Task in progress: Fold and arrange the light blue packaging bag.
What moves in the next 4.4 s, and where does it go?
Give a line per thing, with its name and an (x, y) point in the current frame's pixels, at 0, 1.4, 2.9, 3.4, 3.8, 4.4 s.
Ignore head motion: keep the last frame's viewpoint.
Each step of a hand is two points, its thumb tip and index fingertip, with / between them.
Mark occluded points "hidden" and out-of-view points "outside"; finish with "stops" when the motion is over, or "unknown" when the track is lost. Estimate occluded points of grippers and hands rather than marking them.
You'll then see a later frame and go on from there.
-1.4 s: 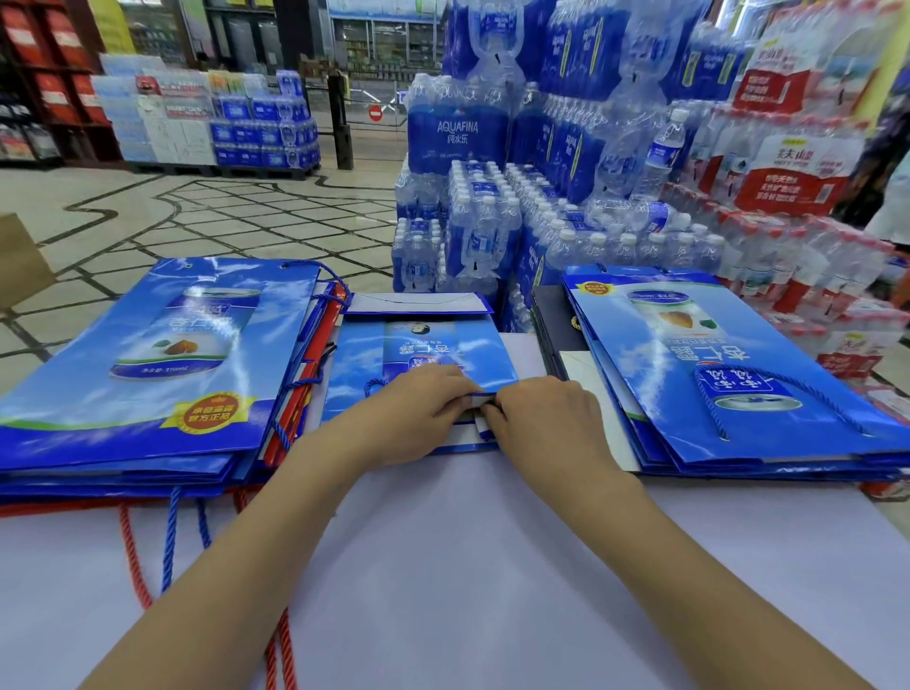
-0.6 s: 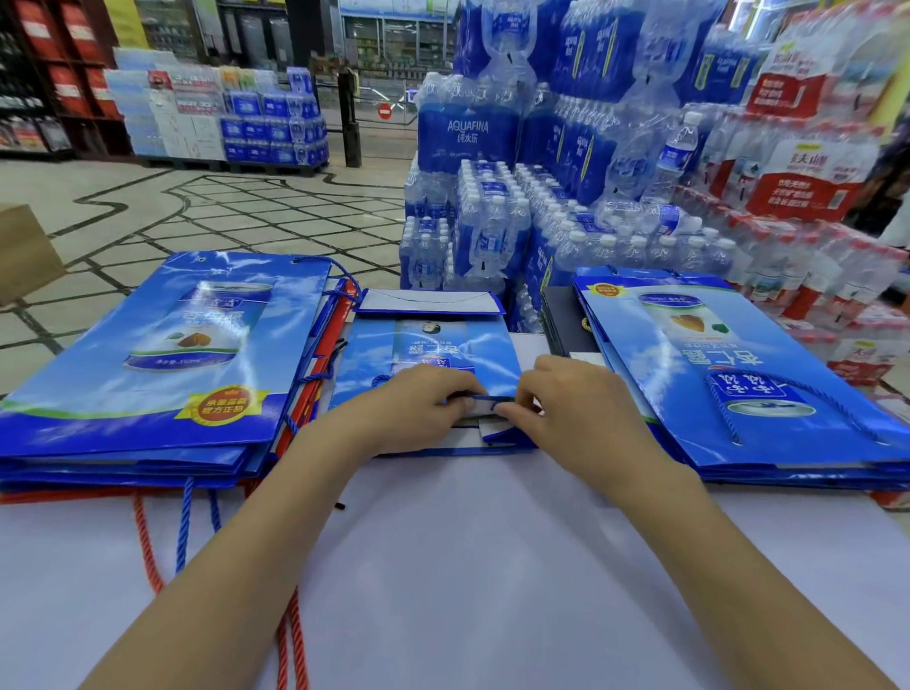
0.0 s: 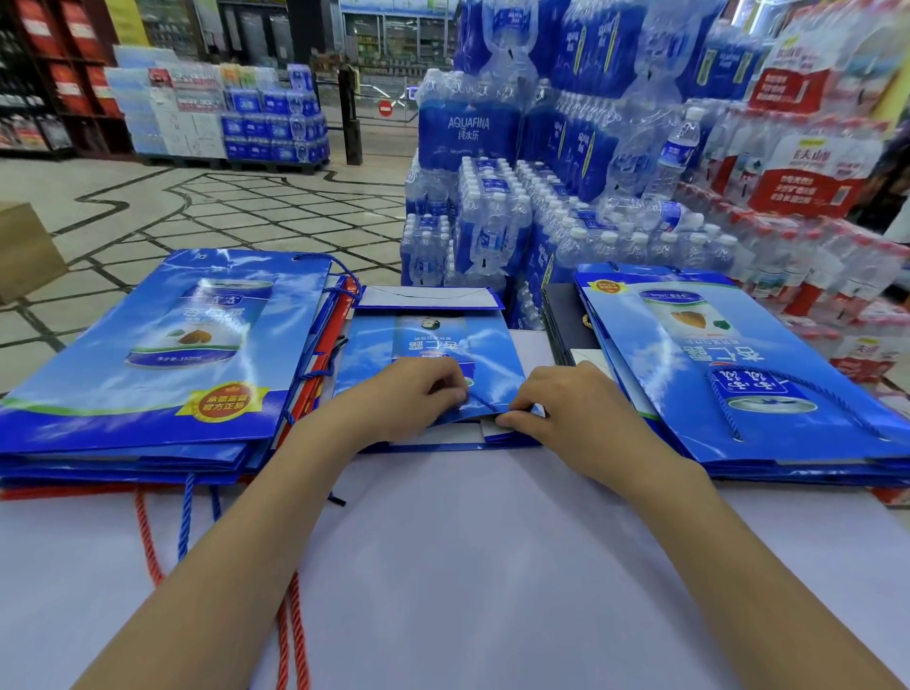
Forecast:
light blue paper gift bag: (428, 361) (452, 373) outside (876, 339) (815, 367) (786, 355)
left hand: (463, 387)/(463, 397) (413, 363)/(387, 359) (566, 109)/(545, 153) (700, 322)/(658, 302) (665, 359)/(626, 344) (657, 361)/(638, 325)
right hand: (494, 407)/(508, 410) (520, 366)/(548, 349) (765, 236)/(789, 217) (885, 340)/outside (808, 377)/(822, 398) (807, 364)/(808, 362)

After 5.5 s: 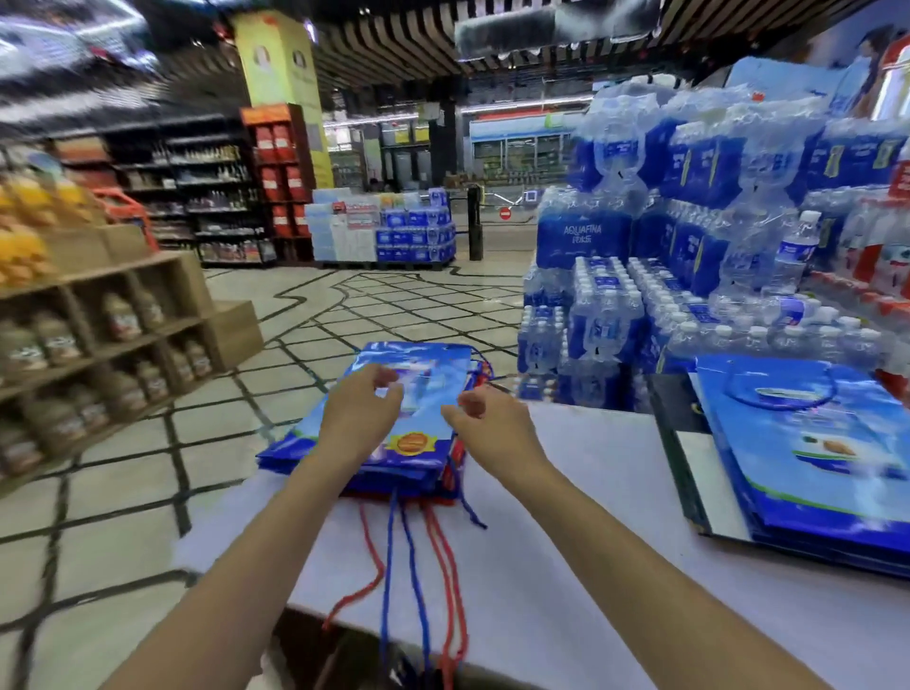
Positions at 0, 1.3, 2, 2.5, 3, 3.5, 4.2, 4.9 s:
light blue paper gift bag: (405, 398) (669, 323) (643, 358) (610, 387) (596, 412) (560, 428) stops
left hand: (398, 384)/(394, 381) (562, 383)/(563, 374) (592, 384)/(575, 361) (538, 383)/(546, 371) (554, 421)/(535, 415) (508, 432)/(504, 423) (572, 463)/(562, 465) (609, 479)/(587, 474)
right hand: (445, 406)/(457, 401) (629, 364)/(634, 359) (683, 399)/(680, 392) (714, 389)/(723, 393) (694, 400)/(702, 416) (615, 463)/(629, 482) (651, 430)/(656, 402) (636, 463)/(614, 446)

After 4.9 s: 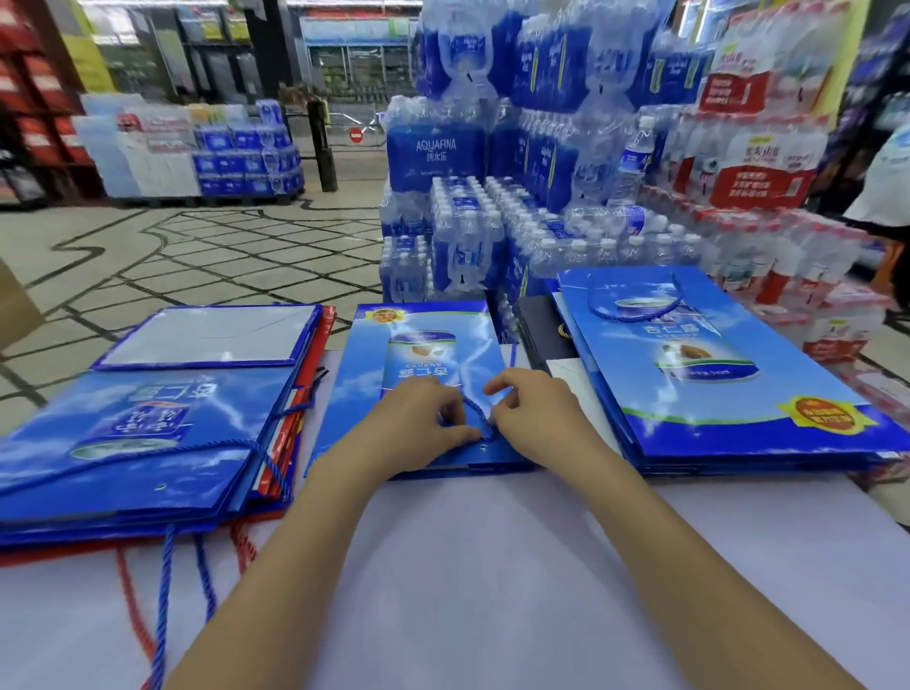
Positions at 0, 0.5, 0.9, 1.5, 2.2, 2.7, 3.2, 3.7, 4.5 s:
left hand: (482, 430)/(456, 429) (407, 415)/(420, 420) (394, 411)/(412, 416) (473, 413)/(472, 415) (479, 419)/(479, 424) (473, 428)/(478, 433) (468, 423)/(477, 433) (467, 417)/(451, 441) (469, 410)/(471, 423)
right hand: (510, 405)/(484, 389) (490, 413)/(489, 417) (499, 411)/(485, 416) (487, 407)/(484, 413) (483, 460)/(478, 429) (478, 444)/(488, 442) (474, 426)/(484, 438) (478, 401)/(494, 411) (492, 397)/(497, 401)

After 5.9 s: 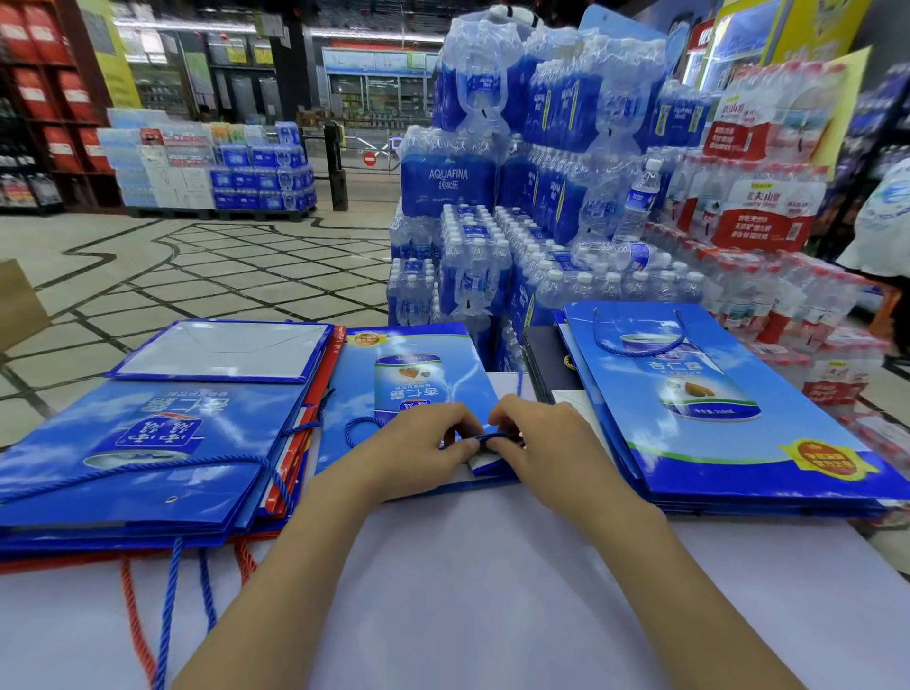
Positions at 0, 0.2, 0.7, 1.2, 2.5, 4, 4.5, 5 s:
light blue paper gift bag: (412, 394) (412, 394) (411, 395) (429, 412) (412, 338) (447, 389) (421, 403) (418, 403)
left hand: (479, 435)/(484, 437) (474, 433)/(470, 451) (471, 425)/(460, 434) (428, 386)/(449, 347) (438, 350)/(438, 345) (401, 405)/(350, 423) (464, 405)/(441, 398) (388, 427)/(402, 426)
right hand: (488, 428)/(494, 422) (489, 440)/(485, 438) (480, 469)/(499, 469) (489, 430)/(519, 454) (441, 432)/(430, 444) (522, 438)/(510, 443) (498, 452)/(501, 447) (490, 453)/(492, 401)

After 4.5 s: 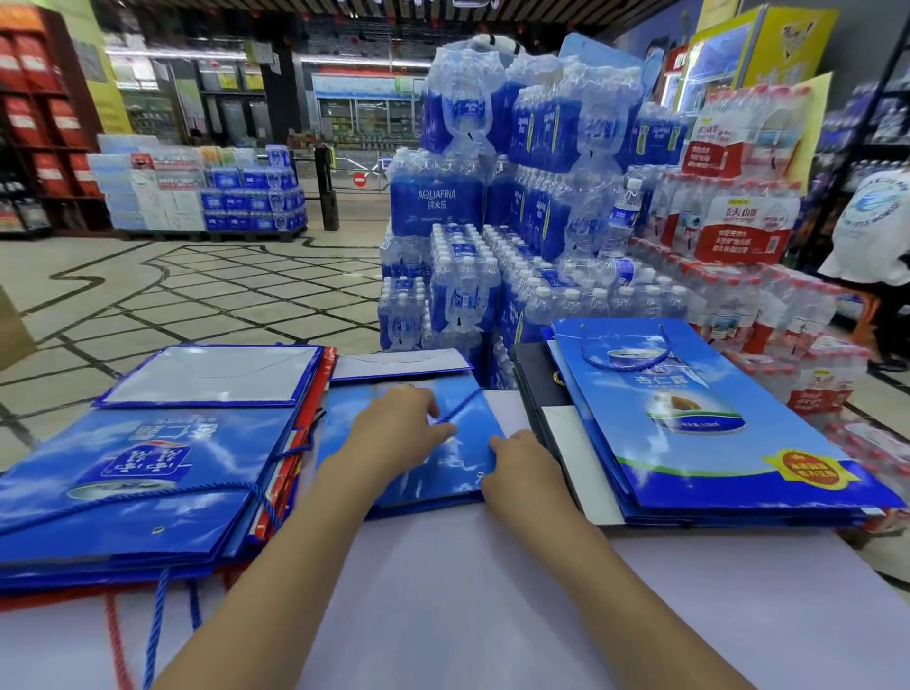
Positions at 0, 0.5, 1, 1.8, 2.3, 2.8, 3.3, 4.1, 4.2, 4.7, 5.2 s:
left hand: (455, 425)/(433, 418) (379, 449)/(394, 448) (421, 441)/(429, 444) (383, 437)/(373, 432) (440, 453)/(456, 441) (446, 449)/(453, 453) (454, 458)/(459, 463) (457, 458)/(476, 439) (452, 467)/(470, 441) (450, 441)/(473, 433) (442, 441)/(470, 433)
right hand: (489, 471)/(493, 466) (482, 473)/(482, 420) (498, 472)/(471, 407) (426, 499)/(438, 494) (466, 455)/(464, 466) (453, 491)/(462, 475) (472, 496)/(485, 492) (475, 454)/(484, 462) (475, 449)/(485, 458) (474, 433)/(486, 457) (473, 448)/(484, 478)

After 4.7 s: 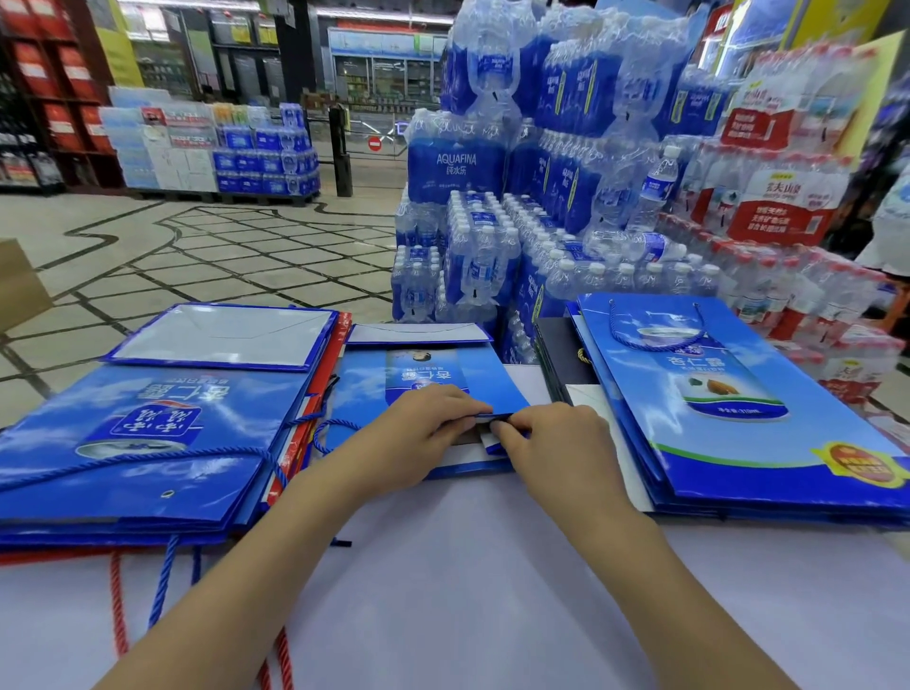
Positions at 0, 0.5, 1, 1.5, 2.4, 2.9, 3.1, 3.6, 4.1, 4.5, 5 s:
light blue paper gift bag: (422, 387) (423, 388) (424, 386) (423, 386) (439, 409) (447, 397) (450, 399) (639, 305) (691, 389) (709, 398) (755, 402)
left hand: (471, 415)/(494, 408) (462, 415)/(490, 407) (461, 405)/(483, 404) (463, 419)/(477, 418) (399, 388)/(407, 365) (411, 395)/(381, 386) (410, 395)/(378, 381) (422, 361)/(411, 379) (531, 410)/(512, 387) (719, 471)/(706, 438) (626, 382)/(631, 371)
right hand: (496, 407)/(507, 433) (494, 424)/(504, 455) (494, 412)/(508, 419) (491, 429)/(493, 438) (511, 422)/(526, 422) (504, 403)/(532, 377) (501, 413)/(505, 385) (732, 291)/(728, 248) (806, 432)/(817, 400) (819, 436)/(808, 417) (708, 376)/(703, 367)

